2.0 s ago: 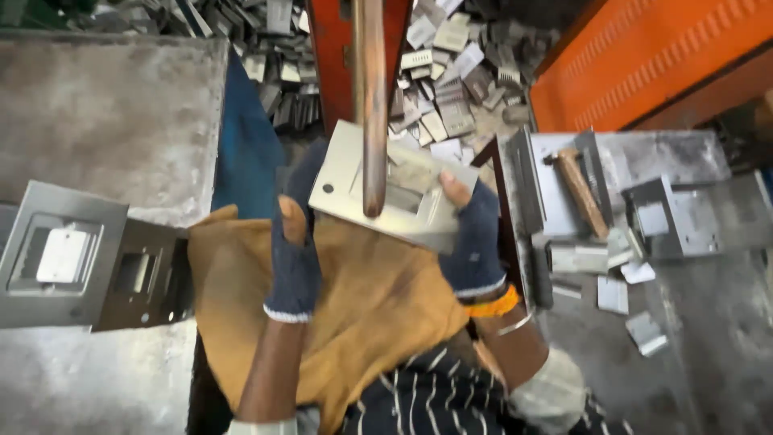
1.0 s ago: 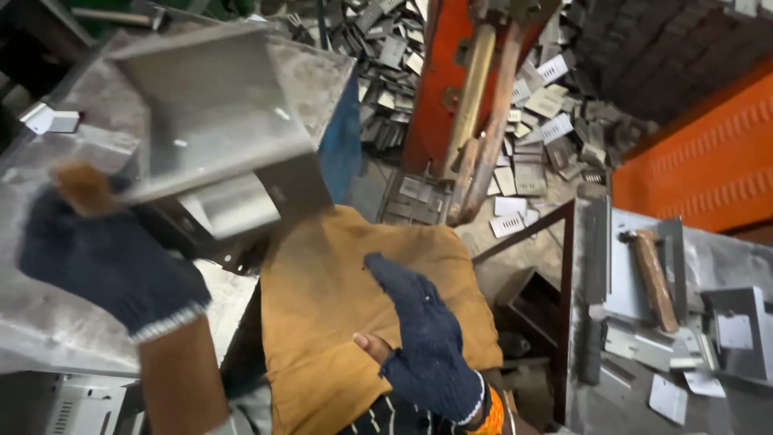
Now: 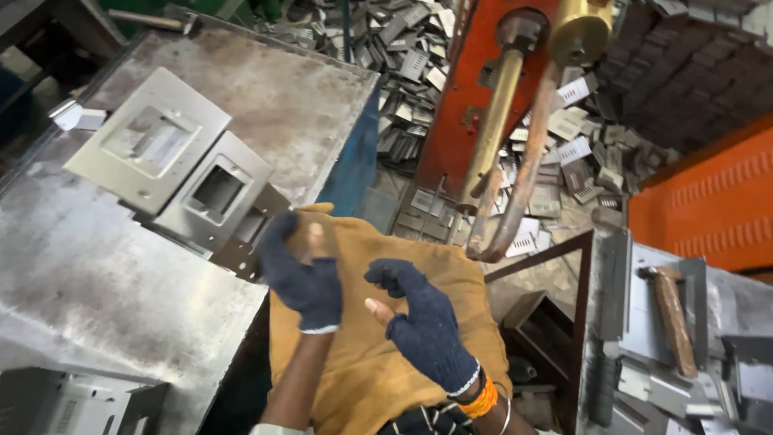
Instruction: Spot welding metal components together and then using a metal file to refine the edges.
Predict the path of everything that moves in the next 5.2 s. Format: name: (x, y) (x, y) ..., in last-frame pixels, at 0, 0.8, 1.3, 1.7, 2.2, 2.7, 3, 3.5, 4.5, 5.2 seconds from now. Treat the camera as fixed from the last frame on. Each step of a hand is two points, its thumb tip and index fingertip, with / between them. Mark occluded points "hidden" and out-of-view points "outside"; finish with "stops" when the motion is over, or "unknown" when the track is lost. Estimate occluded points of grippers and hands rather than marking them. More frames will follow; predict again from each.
grey sheet-metal housing with window: (751, 375) (751, 375) outside (707, 333) (437, 308) (448, 259) (416, 243) (398, 236) (420, 240) (434, 264)
small bent metal bracket: hidden hidden hidden hidden hidden hidden hidden (640, 364) (651, 340) (513, 281)
left hand: (311, 225)/(285, 217) (587, 334)/(585, 344) (581, 314)/(584, 323) (511, 319)/(515, 324) (407, 277)/(414, 276) (451, 192)/(450, 194) (397, 175)/(404, 170) (392, 218)/(379, 180) (413, 172)/(415, 185) (425, 193)/(426, 193)
right hand: (369, 304)/(376, 270) (667, 371)/(678, 365) outside outside (527, 292)/(516, 287) (556, 290)/(528, 274) (568, 311)/(561, 305) (616, 364)/(653, 379) (678, 342)/(668, 348) (524, 293)/(512, 279)

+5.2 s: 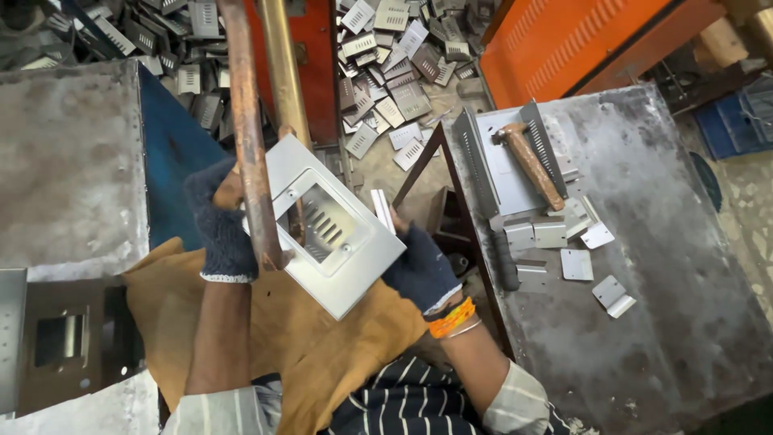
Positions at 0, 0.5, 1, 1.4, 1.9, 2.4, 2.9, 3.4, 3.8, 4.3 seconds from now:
grey sheet-metal housing with window: (321, 225) (317, 251) (332, 237) (337, 238) (338, 239) (338, 242) (341, 251) (344, 248) (347, 248) (346, 224)
small bent metal bracket: (383, 211) (313, 243) (320, 227) (320, 230) (321, 229) (320, 235) (321, 242) (323, 239) (327, 243) (332, 224)
left hand: (238, 177)/(247, 172) (250, 177)/(252, 172) (245, 169)/(267, 177) (272, 173)/(268, 186) (280, 196)/(262, 179) (300, 239)/(261, 184) (257, 208)/(260, 203) (267, 198)/(263, 196) (287, 207)/(267, 194) (274, 161)/(276, 175)
right hand: (397, 218)/(381, 210) (323, 237)/(308, 234) (316, 243)/(300, 219) (316, 240)/(301, 218) (318, 252)/(303, 224) (313, 259)/(299, 232) (313, 262)/(302, 245) (315, 262)/(301, 248) (321, 265)/(317, 257) (373, 225)/(353, 225)

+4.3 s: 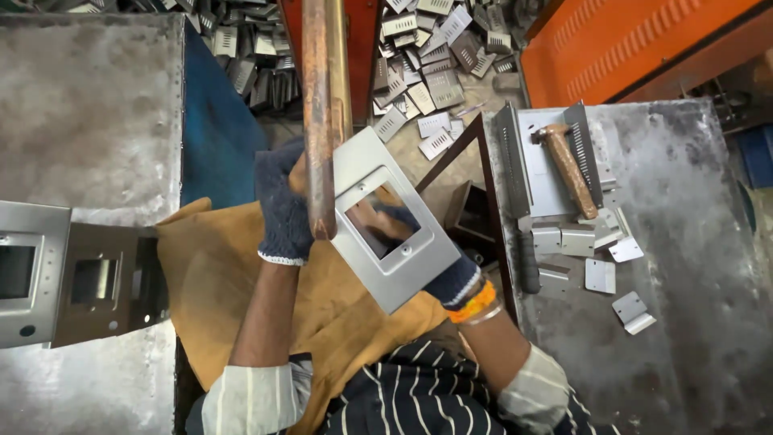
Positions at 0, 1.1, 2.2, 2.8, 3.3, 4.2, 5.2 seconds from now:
grey sheet-metal housing with window: (382, 220) (301, 170) (318, 196) (272, 246) (347, 423) (169, 298) (56, 177)
small bent metal bracket: (366, 217) hidden hidden hidden (383, 292) (220, 296) hidden
left hand: (322, 149)/(320, 162) (355, 240)/(346, 197) (333, 237)/(267, 143) (334, 256)/(269, 168) (273, 266)/(295, 235) (92, 282)/(150, 305) (98, 167)/(74, 171)
right hand: (408, 224)/(385, 221) (379, 170)/(375, 160) (395, 178)/(389, 170) (394, 189)/(387, 176) (448, 259)/(438, 242) (267, 342)/(272, 275) (310, 322)/(311, 297)

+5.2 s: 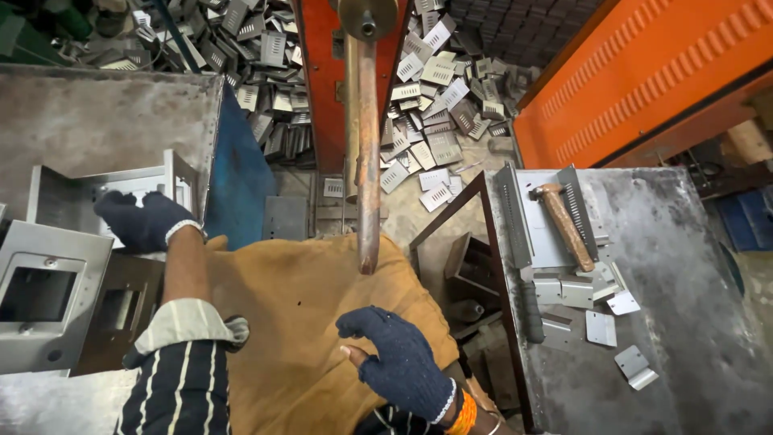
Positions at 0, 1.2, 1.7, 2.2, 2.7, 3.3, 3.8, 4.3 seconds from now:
grey sheet-metal housing with window: (115, 203) hidden (169, 194) stops
flat metal file with black handle: (523, 261) (544, 244) (545, 240) (571, 228) (460, 221) (402, 240) (401, 242) (394, 253)
left hand: (142, 196)/(121, 199) (482, 262)/(484, 266) (468, 255)/(470, 256) (311, 226)/(331, 216) (369, 130)/(398, 121) (355, 134)/(374, 149) (356, 135)/(385, 145) (364, 159)/(392, 159)
right hand: (345, 349)/(346, 325) (540, 270)/(550, 259) (551, 271)/(545, 261) (551, 256)/(548, 245) (453, 292)/(436, 251) (406, 305)/(391, 275) (408, 285)/(382, 294) (403, 308)/(377, 309)

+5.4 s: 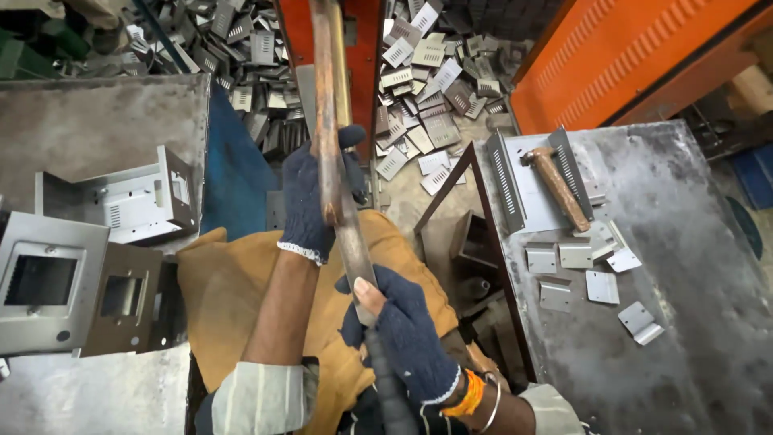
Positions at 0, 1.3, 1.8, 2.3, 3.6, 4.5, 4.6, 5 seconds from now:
flat metal file with black handle: (349, 242) (349, 250) (354, 231) (321, 223) (327, 254) (361, 230) (362, 239) (353, 258)
left hand: (324, 142)/(352, 139) (316, 152)/(346, 157) (291, 158)/(318, 173) (212, 193)/(234, 183) (234, 181)/(252, 144) (343, 144)/(373, 146) (344, 154)/(375, 155) (313, 166)/(367, 183)
right hand: (366, 283)/(345, 292) (371, 293)/(351, 306) (444, 317)/(423, 257) (440, 234)/(394, 216) (448, 335)/(401, 268) (371, 269)/(347, 288) (369, 281)/(347, 300) (366, 311)/(342, 323)

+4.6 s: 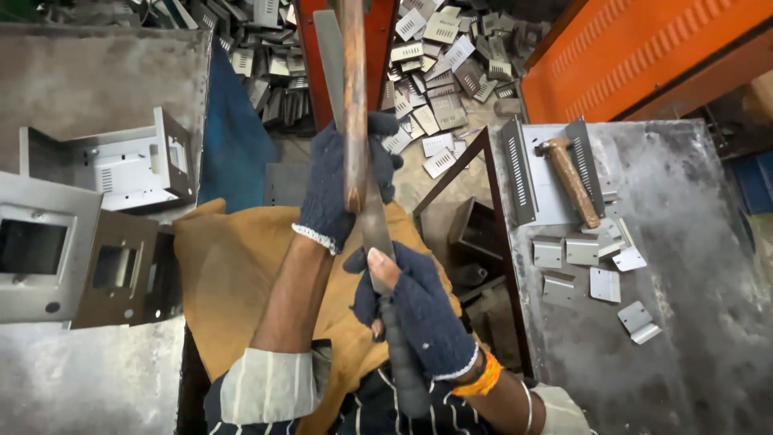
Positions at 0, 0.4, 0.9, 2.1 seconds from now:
flat metal file with black handle: (370, 211) (360, 230) (370, 241) (371, 197)
left hand: (355, 122)/(386, 126) (322, 133)/(376, 155) (339, 145)/(374, 158) (337, 113)/(363, 107)
right hand: (377, 253)/(352, 272) (372, 283)/(346, 295) (379, 286)/(355, 306) (388, 236)/(359, 255)

